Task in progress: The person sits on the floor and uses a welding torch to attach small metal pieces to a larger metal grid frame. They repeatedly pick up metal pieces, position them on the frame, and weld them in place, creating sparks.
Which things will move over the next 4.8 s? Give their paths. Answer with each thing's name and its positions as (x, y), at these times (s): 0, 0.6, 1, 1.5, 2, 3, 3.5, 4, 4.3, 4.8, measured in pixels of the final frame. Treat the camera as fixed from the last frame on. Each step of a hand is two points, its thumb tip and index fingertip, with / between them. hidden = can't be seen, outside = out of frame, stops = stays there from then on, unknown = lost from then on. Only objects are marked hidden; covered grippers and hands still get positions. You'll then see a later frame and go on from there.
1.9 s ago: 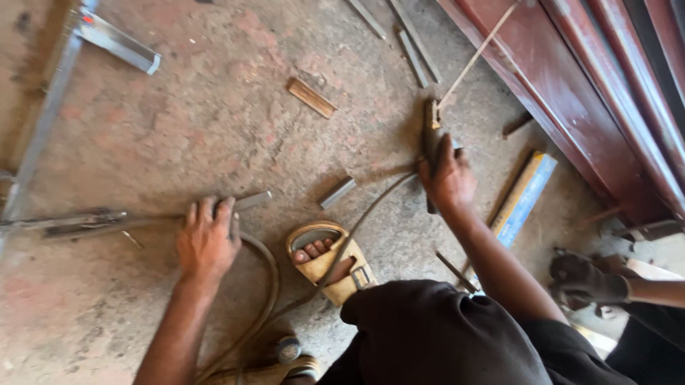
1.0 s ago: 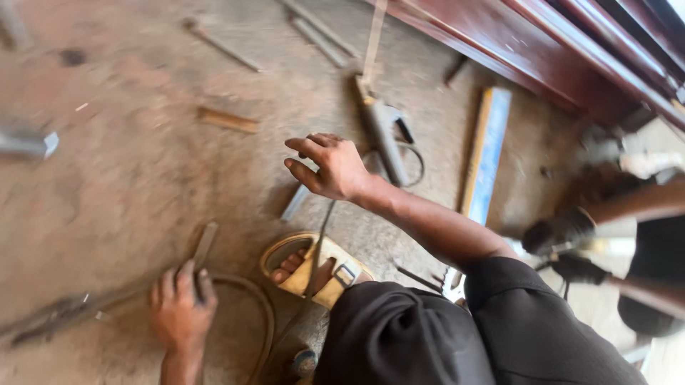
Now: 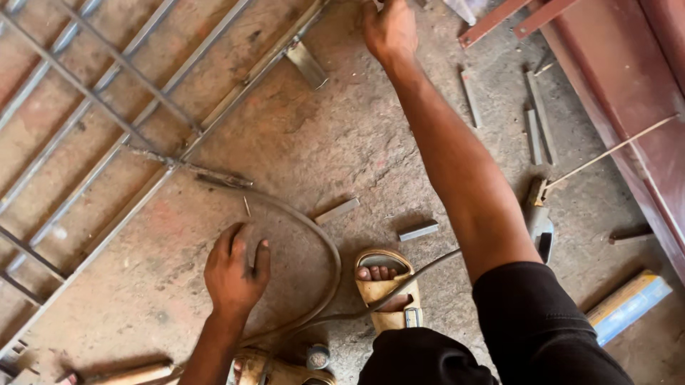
welding electrode holder with rod and cable: (535, 219) (535, 219) (535, 219) (535, 219) (535, 219) (535, 219) (536, 229) (538, 239) (539, 245) (417, 218)
short round metal rod: (378, 4) (342, 160) (345, 166) (262, 219) (251, 235) (392, 198) (317, 155) (317, 153) (318, 155) (305, 82)
left hand: (263, 241)/(250, 223) (317, 170)/(336, 177) (356, 169)/(352, 159) (271, 205)/(267, 191) (254, 227)/(251, 216) (373, 207)/(373, 192) (308, 168)/(306, 161) (306, 166)/(305, 163) (302, 170)/(300, 158) (295, 100)/(291, 95)
right hand: outside (358, 176)/(353, 158) (434, 155)/(427, 143) outside outside (413, 189)/(410, 197) unknown

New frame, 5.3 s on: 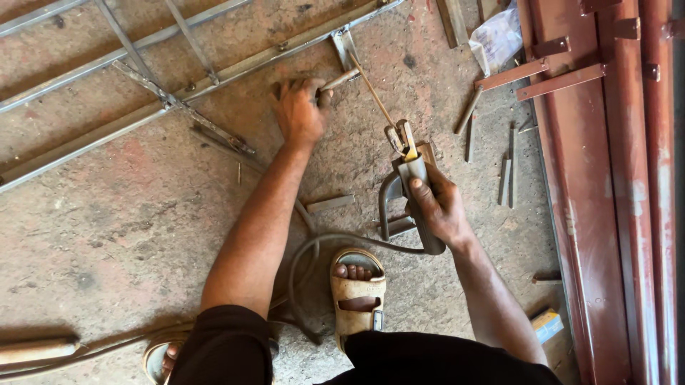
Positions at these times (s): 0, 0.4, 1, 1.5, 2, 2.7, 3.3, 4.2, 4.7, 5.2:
welding electrode holder with rod and cable: (415, 184) (402, 184) (423, 180) (437, 206) (421, 214) (412, 207) (421, 206) (421, 209) (423, 207) (421, 203)
left hand: (328, 90)/(323, 84) (329, 91)/(323, 84) (331, 99)/(325, 92) (331, 99)/(325, 92) (330, 100)/(324, 93) (332, 97)/(322, 92) (333, 93)/(326, 93) (328, 103)/(326, 99) (329, 88)/(326, 82) (329, 88)/(326, 80)
right hand: (415, 182)/(406, 169) (398, 185)/(401, 169) (429, 169)/(411, 175) (438, 207)/(427, 191) (419, 217)/(413, 204) (411, 209)/(407, 195) (421, 209)/(415, 195) stops

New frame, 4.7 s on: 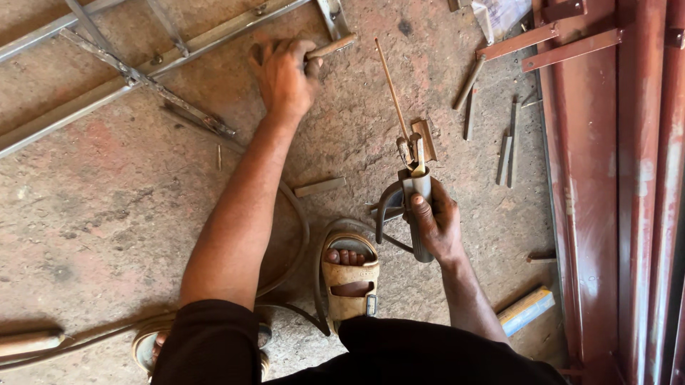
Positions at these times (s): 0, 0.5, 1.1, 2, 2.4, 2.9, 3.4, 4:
welding electrode holder with rod and cable: (418, 195) (416, 190) (399, 167) (416, 192) (414, 195) (406, 196) stops
short round metal rod: (332, 47) (333, 48) (330, 44) (334, 61) stops
left hand: (317, 60)/(313, 53) (317, 60)/(313, 51) (315, 61)/(310, 57) (315, 75)/(312, 73) (315, 72)/(310, 70) stops
right hand: (417, 198)/(412, 182) (416, 193)/(409, 179) (397, 165)/(393, 157) (416, 195)/(410, 180) (413, 198)/(408, 181) (407, 196)/(402, 181) (404, 195)/(396, 187) (403, 193)/(398, 180)

